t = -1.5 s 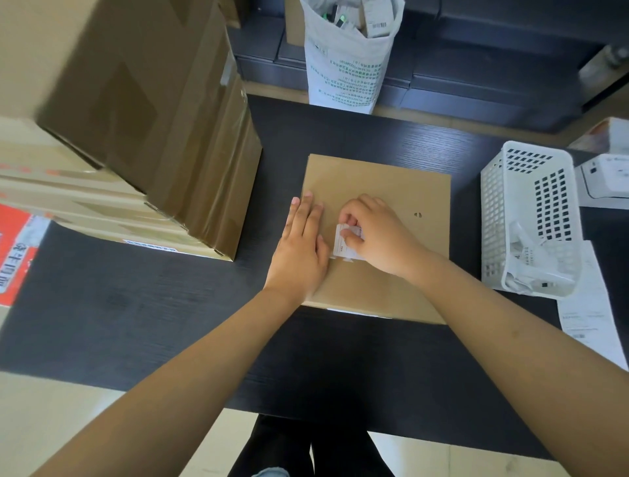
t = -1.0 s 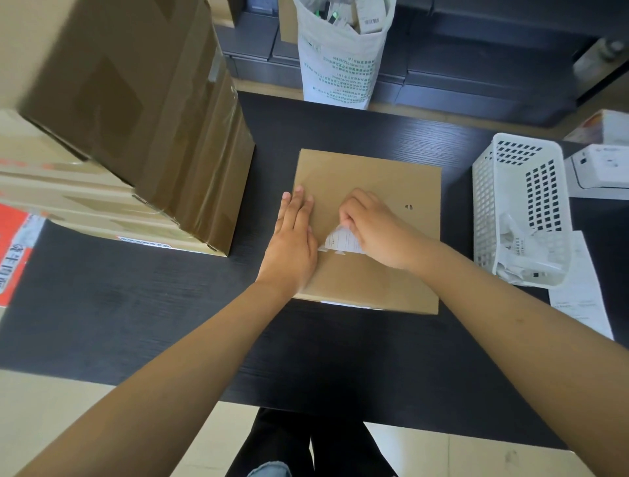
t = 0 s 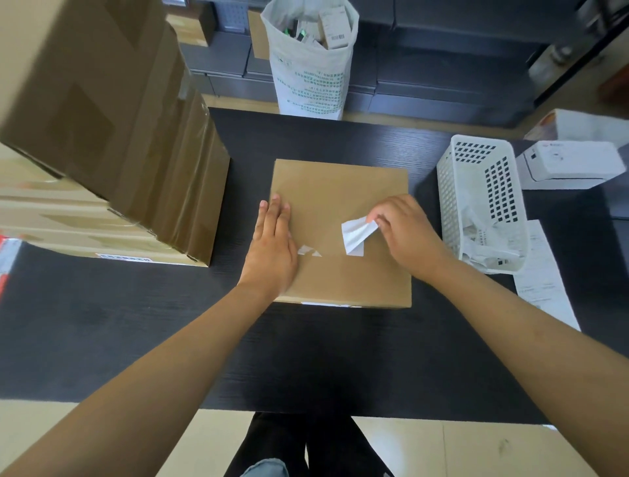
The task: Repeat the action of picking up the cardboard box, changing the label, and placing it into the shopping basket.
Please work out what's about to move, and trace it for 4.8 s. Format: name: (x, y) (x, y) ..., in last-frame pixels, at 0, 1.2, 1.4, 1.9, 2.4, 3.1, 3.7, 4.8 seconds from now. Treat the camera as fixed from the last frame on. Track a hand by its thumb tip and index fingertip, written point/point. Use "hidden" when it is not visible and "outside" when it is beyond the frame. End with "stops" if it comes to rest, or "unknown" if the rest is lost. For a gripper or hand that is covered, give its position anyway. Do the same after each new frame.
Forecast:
small white torn label: (357, 234) (529, 227) (515, 235) (471, 229) (489, 233) (492, 241) stops
white printed shipping label: hidden hidden hidden hidden hidden (587, 357) (587, 357) (604, 359)
long white label backing strip: (545, 280) (545, 280) (545, 280) (545, 280) (545, 280) (545, 280) (524, 315) (544, 322)
left hand: (283, 233)/(280, 202) (305, 227)/(304, 201) (341, 234)/(345, 209) (419, 252)/(421, 235) (448, 246)/(446, 229) (592, 316)/(578, 295) (600, 379)/(583, 351) (624, 375)/(608, 358)
right hand: (381, 217)/(371, 222) (528, 241)/(544, 235) (517, 240)/(530, 235) (477, 242)/(487, 222) (516, 246)/(509, 230) outside (612, 376)/(616, 381) (620, 384)/(620, 368)

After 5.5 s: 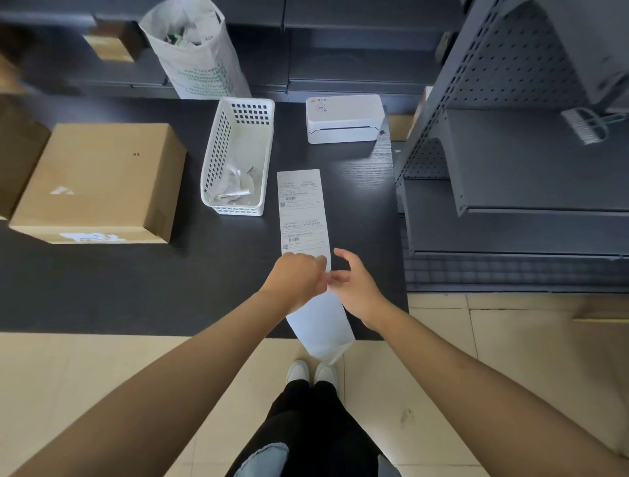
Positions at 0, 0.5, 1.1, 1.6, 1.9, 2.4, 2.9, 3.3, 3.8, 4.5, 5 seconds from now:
white printed shipping label: (310, 266) (309, 262) (307, 222) (276, 210) (285, 183) (310, 200) (207, 198) (98, 177) (84, 167) (91, 172) (84, 173)
long white label backing strip: (308, 250) (308, 248) (316, 259) (318, 259) (239, 216) stops
left hand: (326, 267)/(317, 266) (332, 266)/(325, 264) (294, 230)/(292, 233) (249, 181)/(253, 183) (267, 185)/(273, 190) (308, 240)/(309, 221) (137, 228)/(146, 211) outside/(16, 200) (4, 174)/(20, 164) (63, 174)/(73, 152) (77, 179)/(73, 148)
right hand: (323, 277)/(334, 251) (329, 278)/(333, 251) (341, 286)/(348, 261) (351, 303)/(360, 278) (340, 257)/(344, 245) (320, 205)/(321, 207) (223, 192)/(226, 196) (116, 176)/(120, 182) (99, 159)/(101, 171) (106, 164)/(106, 166) (90, 175)/(100, 144)

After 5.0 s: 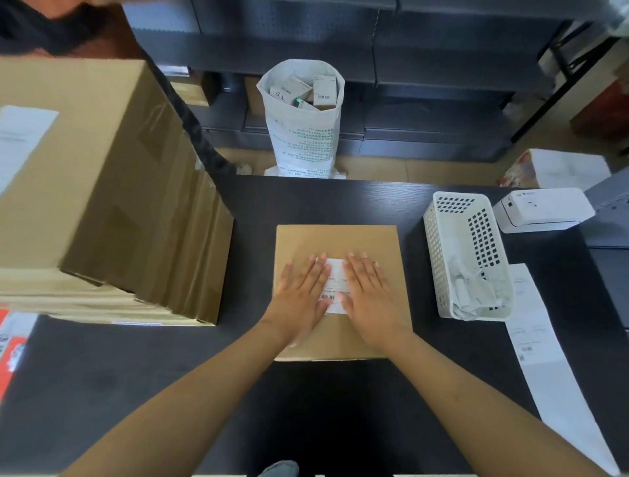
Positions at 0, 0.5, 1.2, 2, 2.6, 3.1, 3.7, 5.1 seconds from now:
brown cardboard box: (340, 291) (340, 291) (340, 291) (340, 292) (340, 291) (339, 291) (343, 256) (565, 374)
left hand: (329, 295)/(324, 260) (322, 291)/(317, 256) (322, 285)/(316, 252) (301, 273)/(273, 271) (304, 276)/(275, 271) (300, 277)/(275, 274) (297, 235)/(269, 233) (543, 305)/(506, 277)
right hand: (342, 289)/(347, 254) (353, 287)/(363, 256) (355, 286)/(365, 255) (366, 288)/(400, 273) (362, 315)/(394, 272) (381, 285)/(389, 282) (393, 242)/(401, 242) outside

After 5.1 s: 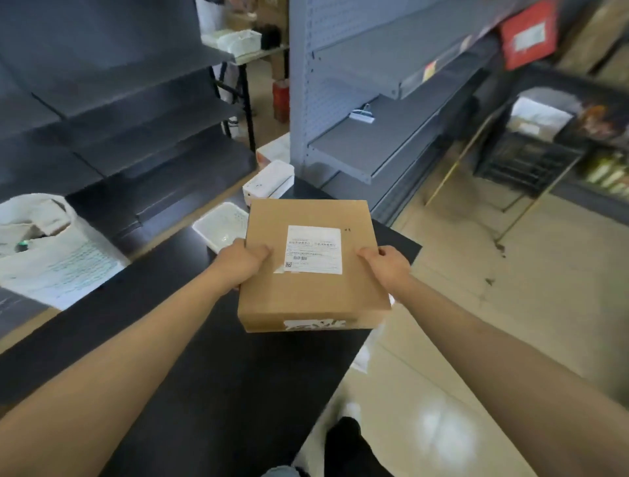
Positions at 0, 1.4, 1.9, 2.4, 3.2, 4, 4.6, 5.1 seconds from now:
brown cardboard box: (313, 262) (585, 309) (582, 242) (605, 192) (573, 138) (577, 114) (562, 105) (553, 111)
left hand: (268, 240)/(250, 241) (567, 269)/(530, 264) (567, 206)/(535, 206) (588, 162)/(566, 166) (561, 112)/(537, 119) (568, 93)/(549, 101) (556, 84)/(540, 91) (546, 92)/(530, 98)
right hand: (360, 244)/(367, 250) outside outside outside (613, 134)/(608, 148) (611, 109)/(607, 120) (591, 100)/(589, 111) (578, 107)/(577, 117)

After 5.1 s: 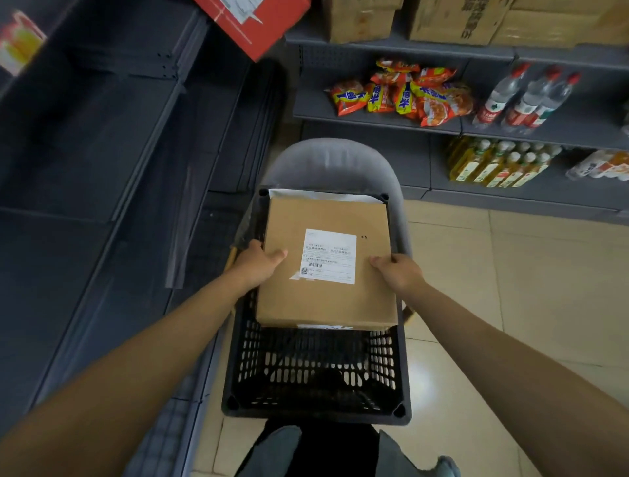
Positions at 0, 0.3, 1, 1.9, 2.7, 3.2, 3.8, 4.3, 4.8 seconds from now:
brown cardboard box: (327, 262) (320, 257) (323, 249) (326, 249) (326, 249) hidden hidden hidden hidden
left hand: (286, 247)/(265, 247) (283, 241)/(266, 243) (286, 233)/(275, 234) (269, 197)/(265, 190) (67, 350)/(48, 329) unknown
right hand: (372, 253)/(381, 256) (358, 248)/(372, 253) (361, 241)/(368, 243) (361, 214)/(362, 198) (202, 280)/(193, 257) outside unknown

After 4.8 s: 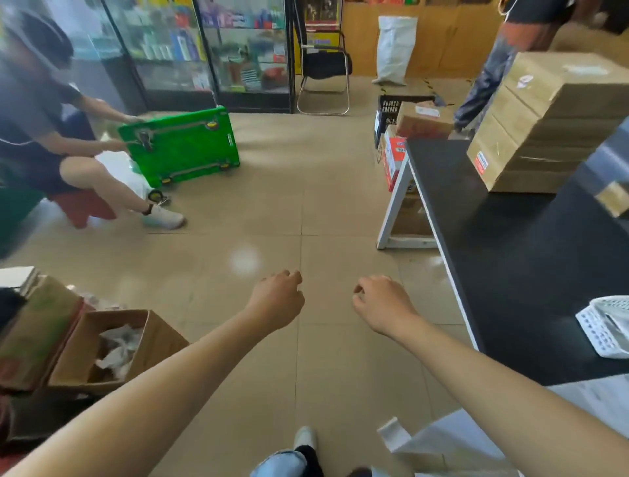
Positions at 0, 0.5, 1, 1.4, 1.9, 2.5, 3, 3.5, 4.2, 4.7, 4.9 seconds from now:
brown cardboard box: (570, 83) (570, 83) (570, 83) (570, 83) (570, 83) (570, 83) (571, 81) (599, 100) (602, 193) (564, 223) (559, 230)
left hand: (299, 286)/(299, 274) (336, 202)/(336, 197) (360, 143)/(360, 141) (398, 106)/(399, 107) (495, 61)/(500, 61) (567, 35)/(574, 34) (568, 52)/(556, 57) (601, 64)/(590, 69) (597, 151)/(592, 152) (559, 187)/(558, 185) (553, 197)/(550, 193)
right hand: (358, 289)/(358, 290) (375, 210)/(373, 212) (391, 151)/(390, 155) (419, 115)/(420, 119) (509, 68)/(509, 74) (595, 57)/(607, 59) (603, 75)/(611, 92) outside outside (594, 235)/(604, 255) (589, 242)/(601, 261)

